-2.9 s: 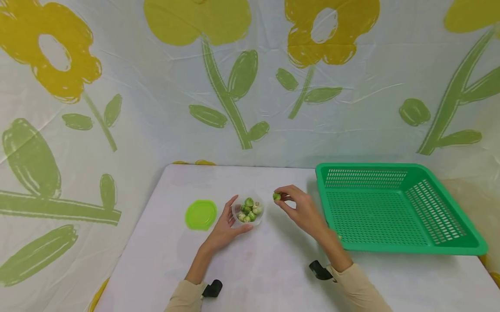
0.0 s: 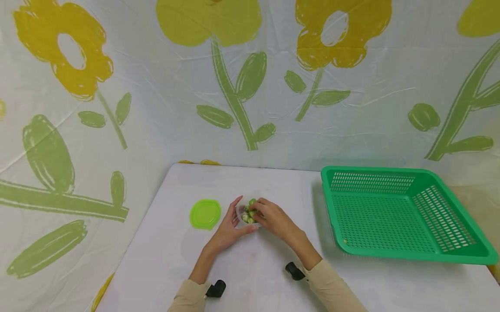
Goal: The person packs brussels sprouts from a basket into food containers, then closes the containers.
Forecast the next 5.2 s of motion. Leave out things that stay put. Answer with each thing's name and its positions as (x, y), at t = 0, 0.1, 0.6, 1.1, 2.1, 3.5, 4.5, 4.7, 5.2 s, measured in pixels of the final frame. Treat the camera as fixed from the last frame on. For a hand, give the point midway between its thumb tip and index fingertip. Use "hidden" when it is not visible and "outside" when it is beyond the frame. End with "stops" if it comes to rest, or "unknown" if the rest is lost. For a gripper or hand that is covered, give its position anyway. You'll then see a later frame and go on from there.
left hand: (249, 212) (249, 212) (249, 212) (249, 212) (248, 210) (242, 208) (211, 209) (203, 210) (191, 215)
right hand: (252, 216) (253, 216) (253, 216) (261, 208) (259, 214) stops

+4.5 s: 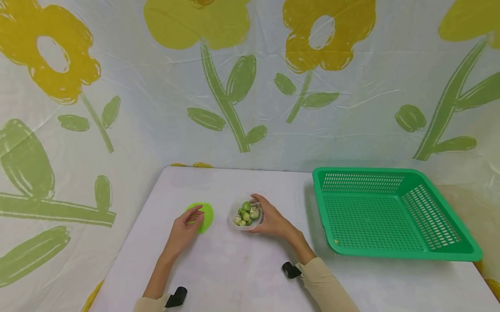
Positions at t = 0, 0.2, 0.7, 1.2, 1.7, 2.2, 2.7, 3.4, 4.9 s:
lime green plastic lid: (199, 218) (199, 218) (199, 218) (199, 218) (198, 218) (195, 221) (196, 219) (203, 212) (238, 209)
left hand: (203, 212) (195, 213) (182, 218) (181, 221) (183, 221) (179, 223) (181, 220) (189, 214) (223, 209)

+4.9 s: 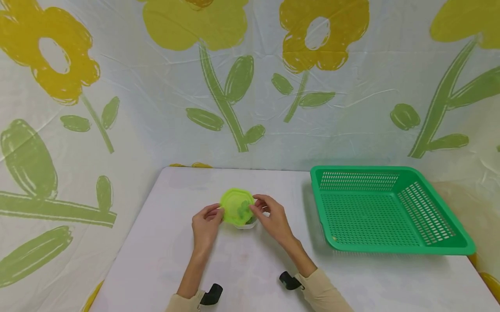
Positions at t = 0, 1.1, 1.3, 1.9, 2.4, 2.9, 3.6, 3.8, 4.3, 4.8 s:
left hand: (222, 208) (230, 214) (230, 213) (231, 206) (234, 202) stops

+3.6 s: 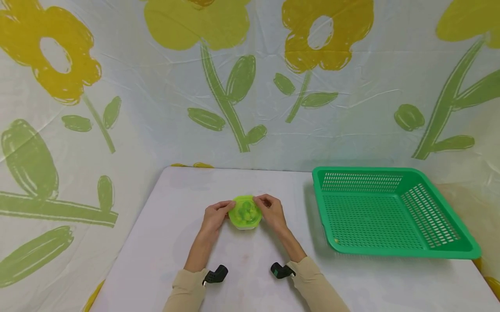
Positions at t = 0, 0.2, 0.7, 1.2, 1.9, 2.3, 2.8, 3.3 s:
right hand: (254, 200) (255, 200) (255, 200) (256, 200) (258, 206) (259, 210) stops

